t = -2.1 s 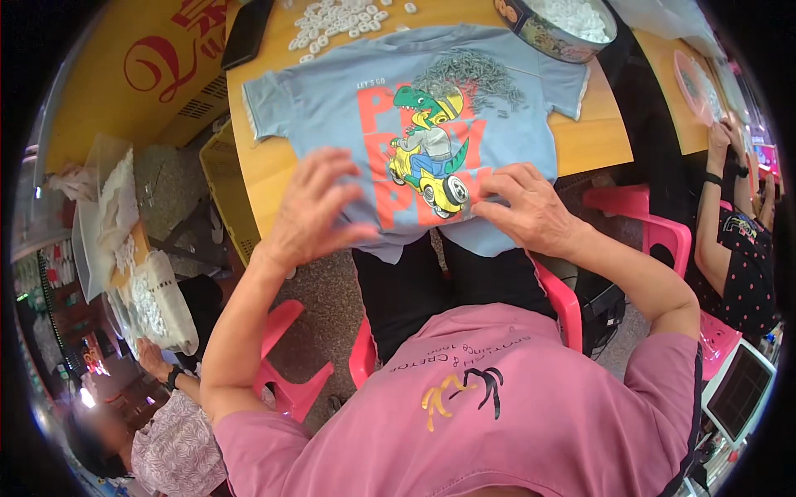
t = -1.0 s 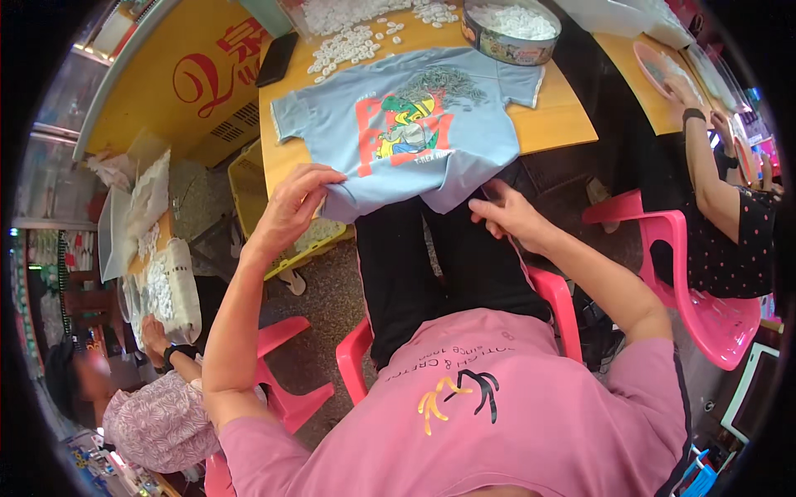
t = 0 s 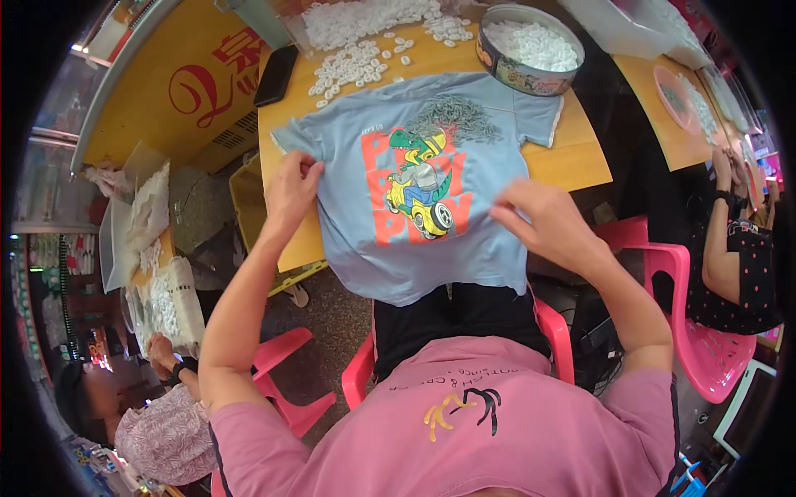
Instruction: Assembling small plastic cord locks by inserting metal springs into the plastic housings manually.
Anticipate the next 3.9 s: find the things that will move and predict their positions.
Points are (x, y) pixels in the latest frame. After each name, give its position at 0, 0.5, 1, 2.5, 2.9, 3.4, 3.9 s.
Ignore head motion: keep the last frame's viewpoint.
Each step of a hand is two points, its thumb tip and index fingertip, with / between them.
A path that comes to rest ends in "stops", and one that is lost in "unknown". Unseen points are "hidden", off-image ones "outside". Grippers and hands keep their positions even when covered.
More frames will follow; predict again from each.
handful of white cord lock housings: (351, 67) (351, 67) (351, 67) (367, 71) (374, 67) (374, 55) (388, 138)
left hand: (320, 162)/(307, 165) (350, 123)/(337, 117) (305, 166)/(301, 156) (348, 70)/(338, 75) (351, 59)/(342, 57) (358, 40)/(357, 47) (366, 122)/(374, 125)
right hand: (500, 216)/(507, 210) (432, 133)/(429, 121) (445, 135)/(442, 125) (394, 71)/(398, 53) (374, 59)/(385, 56) (358, 39)/(356, 50) (380, 122)/(363, 127)

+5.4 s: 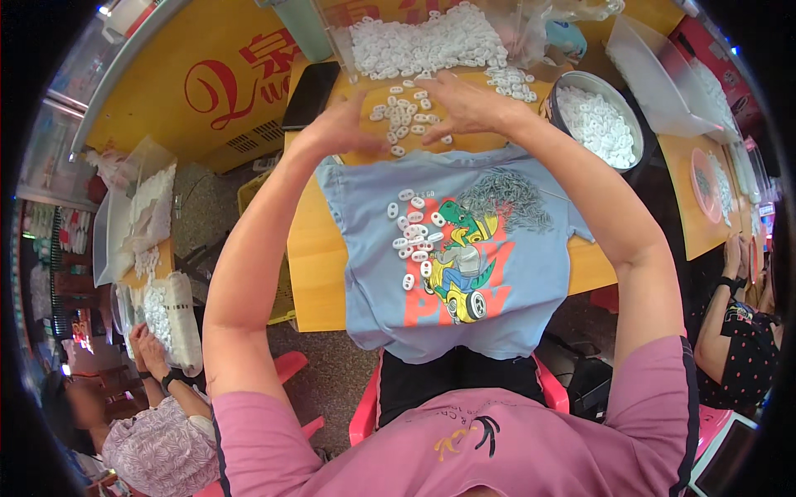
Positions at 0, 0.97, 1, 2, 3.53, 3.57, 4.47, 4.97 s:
handful of white cord lock housings: (403, 117) (421, 184) (421, 195) hidden hidden hidden hidden hidden
handful of white cord lock housings: hidden hidden hidden (414, 92) (414, 103) (416, 102) (412, 124) (417, 97)
left hand: (381, 133)/(363, 93) (428, 174)/(418, 159) (427, 185)/(418, 169) (395, 100)/(379, 93) (419, 92)/(415, 92) (420, 94)/(416, 93) (366, 102)/(362, 98) (412, 107)/(392, 83)
right hand: (423, 132)/(414, 90) (424, 166)/(414, 163) (426, 178)/(413, 173) (438, 79)/(439, 73) (412, 91)/(406, 94) (414, 93)/(408, 97) (418, 135)/(402, 107) (441, 79)/(447, 68)

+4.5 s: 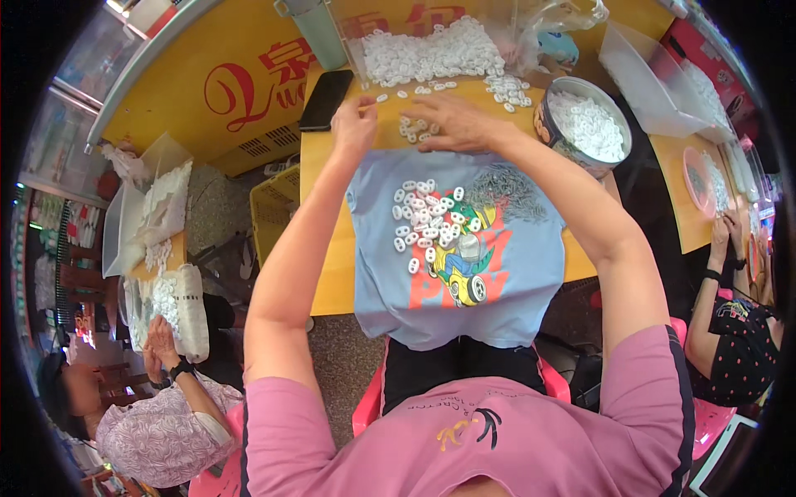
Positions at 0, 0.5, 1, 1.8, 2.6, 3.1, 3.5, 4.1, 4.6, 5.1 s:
handful of white cord lock housings: (418, 127) (422, 103) (419, 101) (415, 102) (435, 202) hidden hidden hidden hidden hidden
few white cord lock housings: hidden hidden hidden hidden (422, 117) (413, 110) (420, 111) (426, 109) (415, 170) hidden
left hand: (377, 107)/(373, 104) (418, 112)/(399, 90) (415, 122)/(402, 99) (425, 105)/(420, 100) (408, 191)/(423, 181) (411, 119)/(408, 109) (418, 117)/(414, 111) (423, 113)/(426, 110) (411, 188)/(409, 179) (423, 208)/(428, 189)
right hand: (423, 136)/(409, 112) (444, 87)/(449, 77) (439, 120)/(439, 85) (417, 107)/(416, 107) (435, 139)/(428, 141) (421, 122)/(420, 113) (426, 120)/(429, 115) (438, 117)/(436, 114) (426, 141)/(424, 132) (474, 184)/(472, 174)

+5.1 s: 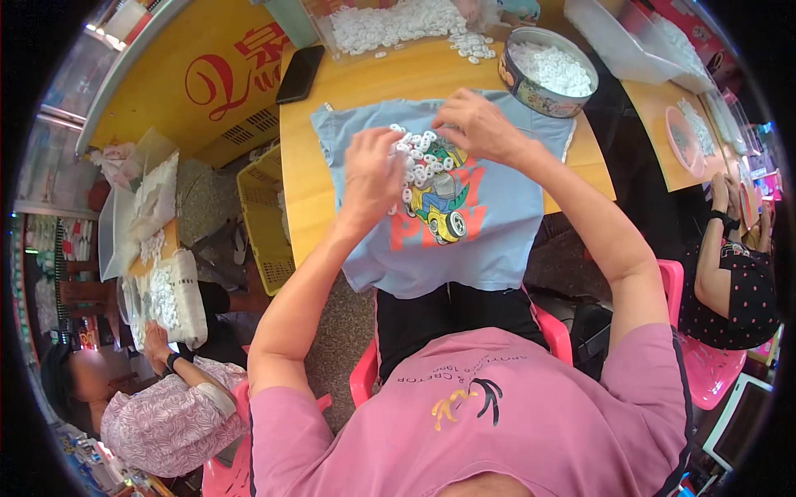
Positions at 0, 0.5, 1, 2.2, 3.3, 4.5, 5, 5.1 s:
large handful of white cord lock housings: hidden hidden hidden hidden hidden (403, 16) (388, 25) (397, 22)
left hand: (396, 156)/(398, 137) (406, 160)/(408, 150) (423, 170)/(420, 159) (408, 184)/(408, 176) (400, 189)/(406, 172) (370, 25)/(373, 25) (366, 15)/(367, 13) (372, 14)/(374, 13)
right hand: (444, 131)/(441, 122) (455, 140)/(454, 132) (448, 149)/(448, 140) (454, 144)/(453, 137) (444, 138)/(446, 133) outside (398, 1)/(409, 6) outside/(401, 2)

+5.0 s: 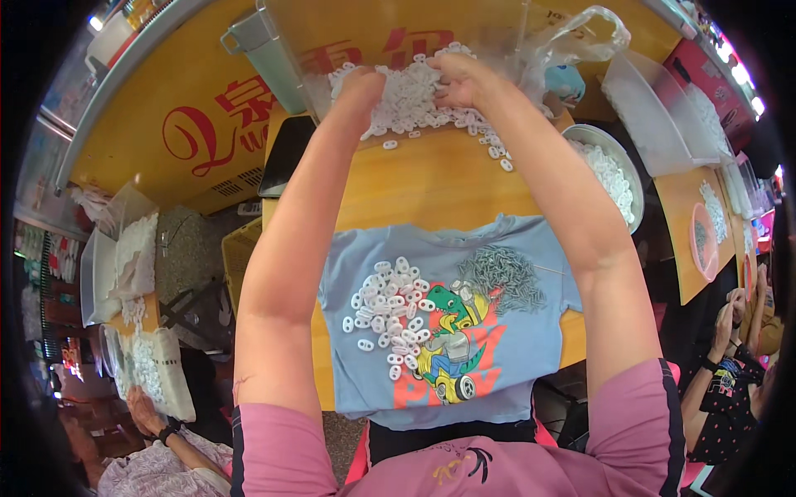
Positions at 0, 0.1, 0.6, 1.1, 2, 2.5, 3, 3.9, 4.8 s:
large handful of white cord lock housings: (408, 92) (419, 87) (411, 78) (427, 77) (453, 176) (475, 300) (461, 318) (450, 339) (452, 316)
left hand: (382, 74)/(383, 70) (390, 74)/(391, 70) (397, 80)/(388, 65) (398, 62)/(393, 59) (407, 0)/(413, 4) (461, 288)/(464, 271) (442, 301)/(450, 301) (423, 295)/(442, 303) (390, 305)/(422, 266)
right hand: (424, 59)/(435, 65) (425, 55)/(426, 58) (415, 62)/(419, 63) (432, 50)/(425, 51) (431, 6)/(419, 10) (496, 265)/(484, 244) (470, 297)/(466, 288) (461, 303)/(451, 294) (489, 308)/(465, 275)

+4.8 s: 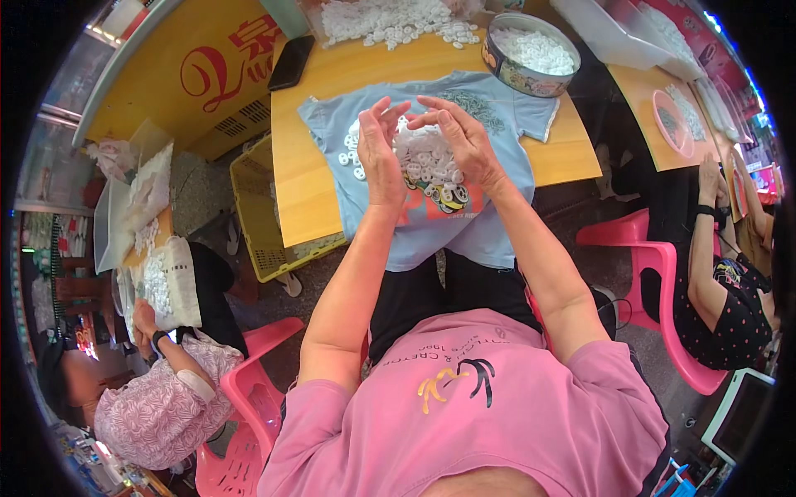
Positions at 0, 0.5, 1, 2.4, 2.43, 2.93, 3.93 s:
light blue dinosaur T-shirt: (433, 166) (433, 166) (427, 169) (413, 154) stops
left hand: (362, 114)/(389, 101) (351, 104)/(364, 95) (326, 104)/(329, 92) (357, 108)/(370, 95) (362, 107)/(375, 95) (352, 109)/(356, 102) (401, 175)/(396, 170)
right hand: (441, 114)/(421, 100) (442, 86)/(432, 80) (443, 74)/(441, 69) (485, 160)/(479, 145) (483, 159)/(477, 143) (448, 163)/(438, 151) (429, 175)/(424, 166)

